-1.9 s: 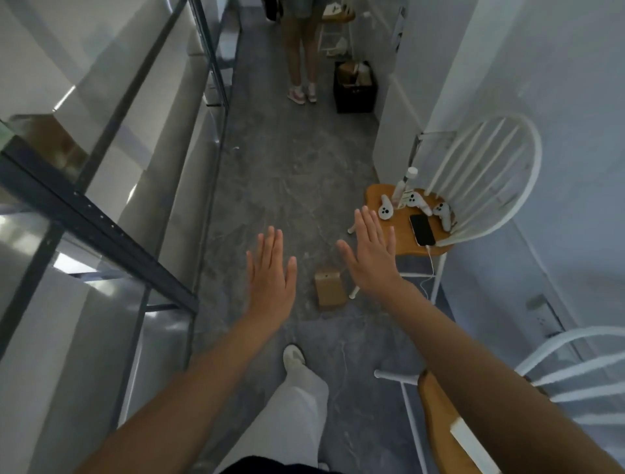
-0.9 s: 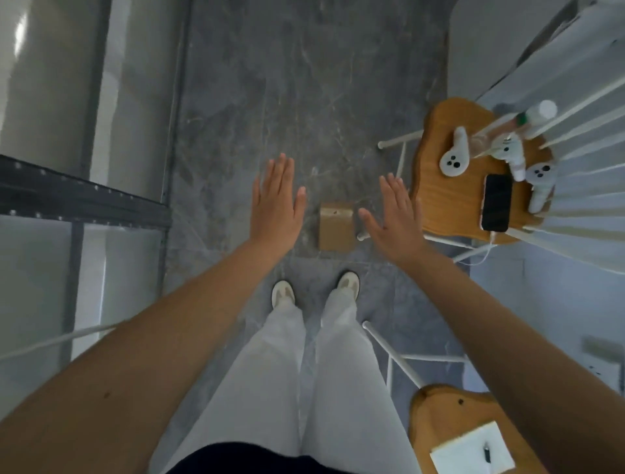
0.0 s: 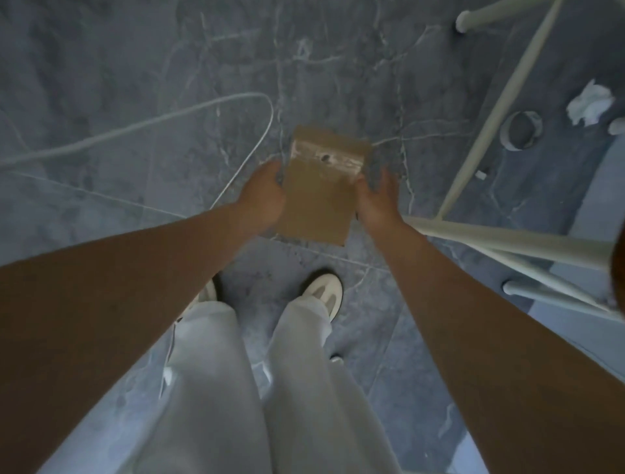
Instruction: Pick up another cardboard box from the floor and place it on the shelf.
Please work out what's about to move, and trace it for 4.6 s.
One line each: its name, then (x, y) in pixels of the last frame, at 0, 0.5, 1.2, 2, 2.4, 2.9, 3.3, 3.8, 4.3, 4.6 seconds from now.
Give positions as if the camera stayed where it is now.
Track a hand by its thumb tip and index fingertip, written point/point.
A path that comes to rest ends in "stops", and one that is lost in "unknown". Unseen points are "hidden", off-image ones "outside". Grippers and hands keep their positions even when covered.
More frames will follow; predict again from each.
left hand: (279, 188)/(280, 169) (274, 203)/(282, 174) unknown
right hand: (357, 173)/(384, 168) (351, 168)/(349, 184) unknown

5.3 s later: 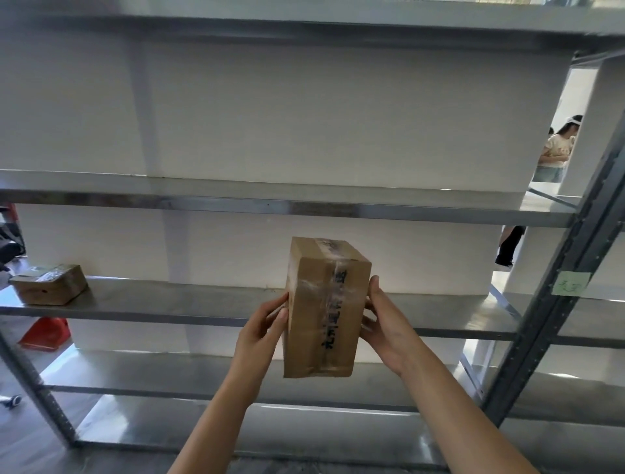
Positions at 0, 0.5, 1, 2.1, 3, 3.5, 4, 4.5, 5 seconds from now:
brown cardboard box with green note: (326, 307) (327, 302) (326, 309) (320, 310) (311, 305) (307, 307) (313, 309) stops
left hand: (285, 312)/(290, 299) (287, 301)/(296, 308) (287, 310)/(294, 306) (280, 316)/(288, 315) (272, 318)/(285, 320) (277, 323)/(284, 317) (272, 328)/(281, 314) (274, 330)/(279, 312) (296, 364)/(278, 309)
right hand: (369, 278)/(345, 284) (359, 294)/(343, 291) (364, 292)/(343, 295) (350, 308)/(343, 299) (345, 321)/(343, 307) (334, 321)/(341, 284) (330, 325)/(344, 292) (327, 320)/(353, 281) (360, 278)/(353, 267)

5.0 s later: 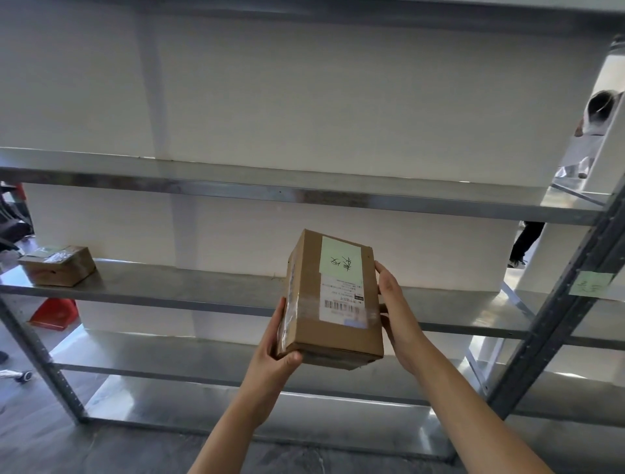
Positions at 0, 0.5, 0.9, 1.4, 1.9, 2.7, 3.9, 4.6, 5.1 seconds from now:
brown cardboard box with green note: (331, 300) (340, 308) (324, 303) (325, 287) (326, 283) (313, 296) (330, 281) (341, 283) (208, 268)
left hand: (311, 359)/(291, 301) (308, 351)/(299, 310) (266, 309)/(267, 317) (304, 332)/(271, 276) (294, 326)/(271, 282) (262, 305)/(258, 301) (284, 293)/(291, 279) (298, 303)/(299, 286) (161, 294)/(160, 275)
right hand: (379, 272)/(370, 260) (395, 267)/(384, 262) (378, 287)/(380, 282) (375, 292)/(376, 275) (391, 275)/(381, 286) (387, 271)/(359, 271) (376, 278)/(365, 267) (387, 274)/(368, 257) (257, 252)/(239, 240)

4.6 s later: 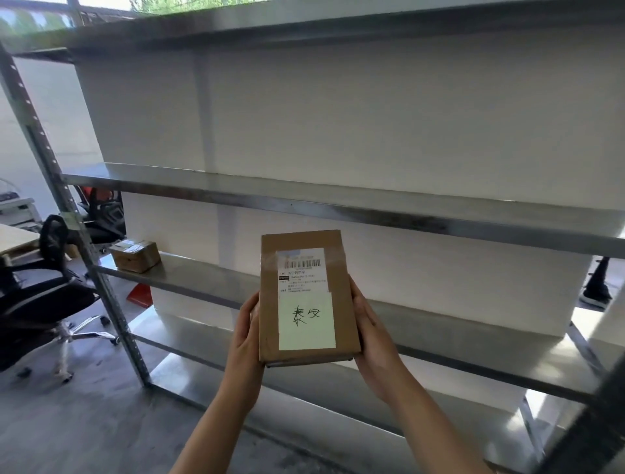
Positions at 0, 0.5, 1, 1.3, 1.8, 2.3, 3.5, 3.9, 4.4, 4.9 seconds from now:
brown cardboard box with green note: (308, 297) (197, 269) (55, 275) (16, 274) (31, 225) (38, 218) outside outside outside outside
left hand: (262, 311)/(270, 295) (157, 286)/(159, 271) outside/(6, 280) outside outside (1, 230)/outside outside outside outside outside
right hand: (353, 294)/(341, 274) (238, 259)/(229, 247) (102, 260)/(91, 254) (66, 259)/(49, 252) (71, 216)/(57, 213) (75, 210)/(60, 205) outside outside (9, 185)/(8, 181) (17, 179)/(19, 175)

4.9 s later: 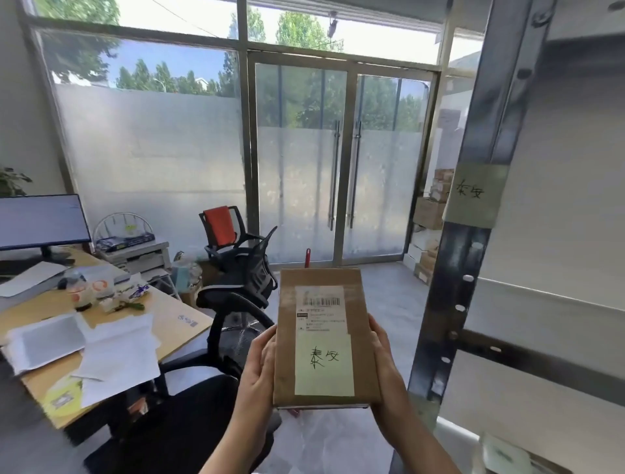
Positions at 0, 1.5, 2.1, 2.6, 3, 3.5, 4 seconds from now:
brown cardboard box with green note: (324, 338) (426, 372) (524, 415) outside outside (585, 306) (587, 315)
left hand: (275, 343)/(282, 328) (348, 353)/(368, 332) (419, 378)/(439, 354) (548, 342)/(567, 316) (543, 301)/(571, 307) (516, 279)/(543, 289) (506, 266)/(535, 286)
right hand: (368, 332)/(359, 314) (517, 400)/(505, 356) outside outside outside outside outside/(619, 290)

